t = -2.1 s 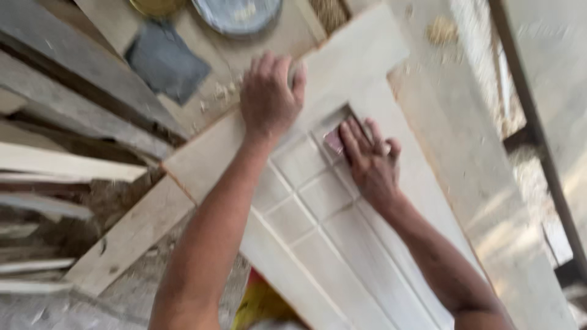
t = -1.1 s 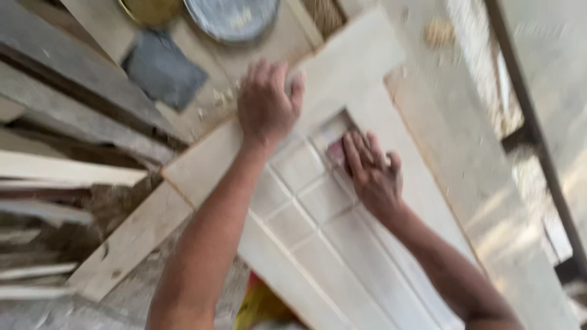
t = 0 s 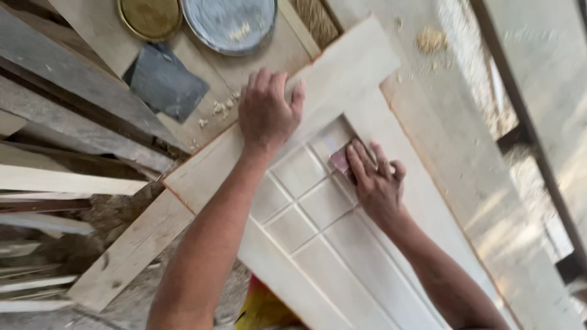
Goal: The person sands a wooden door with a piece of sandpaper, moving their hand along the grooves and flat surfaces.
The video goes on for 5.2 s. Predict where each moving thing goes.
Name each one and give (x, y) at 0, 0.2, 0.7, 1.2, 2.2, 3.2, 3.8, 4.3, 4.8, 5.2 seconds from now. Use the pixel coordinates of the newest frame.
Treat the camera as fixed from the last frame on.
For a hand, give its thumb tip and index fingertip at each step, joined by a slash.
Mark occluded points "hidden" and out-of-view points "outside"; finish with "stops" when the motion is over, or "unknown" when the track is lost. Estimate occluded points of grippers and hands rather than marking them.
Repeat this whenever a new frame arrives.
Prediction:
maroon piece of sandpaper: (343, 159) (335, 146) (336, 150) (333, 150) (251, 214) (239, 228) (237, 206) (245, 196) (343, 272) (341, 328)
left hand: (302, 83)/(286, 78) (304, 87)/(288, 82) (308, 89)/(291, 81) (290, 88)/(285, 83) (202, 145)/(194, 145) (202, 144)/(199, 147) (203, 145)/(200, 151) (196, 142)/(190, 152) (236, 108)/(232, 123) outside/(343, 312)
right hand: (343, 155)/(346, 137) (343, 152)/(344, 135) (343, 159)/(344, 139) (345, 163)/(346, 142) (242, 223)/(247, 223) (218, 222)/(234, 226) (220, 201)/(237, 213) (224, 197)/(240, 205) (326, 286)/(345, 292) outside/(344, 329)

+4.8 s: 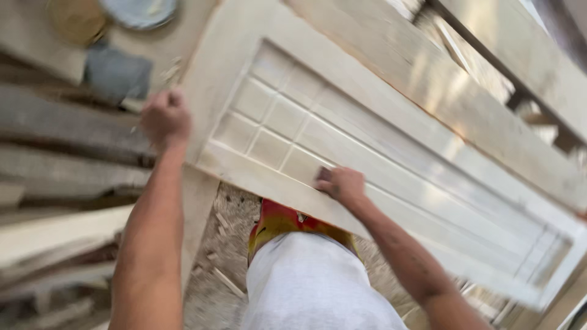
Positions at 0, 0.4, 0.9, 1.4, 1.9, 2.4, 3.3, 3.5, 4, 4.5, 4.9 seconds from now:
maroon piece of sandpaper: (324, 176) (310, 191) (265, 198) (431, 268) (469, 272) (468, 280) (473, 215) (453, 199) (289, 80) (248, 59) (413, 172)
left hand: (169, 98)/(174, 113) (329, 209)/(323, 187) (289, 217)/(295, 202) (463, 293)/(469, 281) (497, 285)/(492, 281) (500, 289)/(498, 287) (495, 229)/(501, 221) (480, 215)/(487, 208) (331, 104)/(338, 94) (282, 69)/(283, 48) (445, 191)/(454, 181)
right hand: (317, 192)/(335, 189) (339, 213)/(335, 201) (362, 255)/(378, 236) (484, 300)/(489, 292) outside/(454, 329) (519, 319)/(509, 312) (495, 247)/(502, 235) (485, 239)/(494, 225) (489, 199)/(496, 209) (441, 173)/(459, 178) (495, 219)/(503, 214)

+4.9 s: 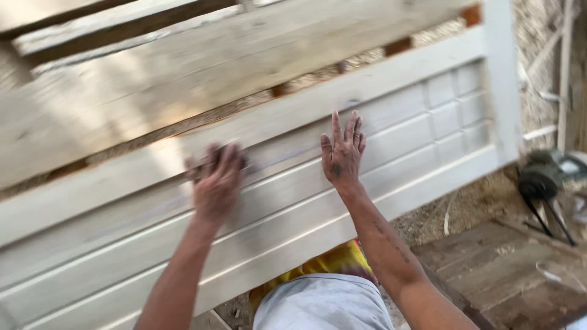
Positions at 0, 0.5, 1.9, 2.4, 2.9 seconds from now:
maroon piece of sandpaper: (229, 160) (406, 65) outside stops
left hand: (242, 172)/(242, 150) (420, 73)/(427, 57) outside outside outside/(173, 321)
right hand: (322, 136)/(336, 112) (410, 150)/(418, 133) (11, 303)/outside outside (310, 224)/(319, 202)

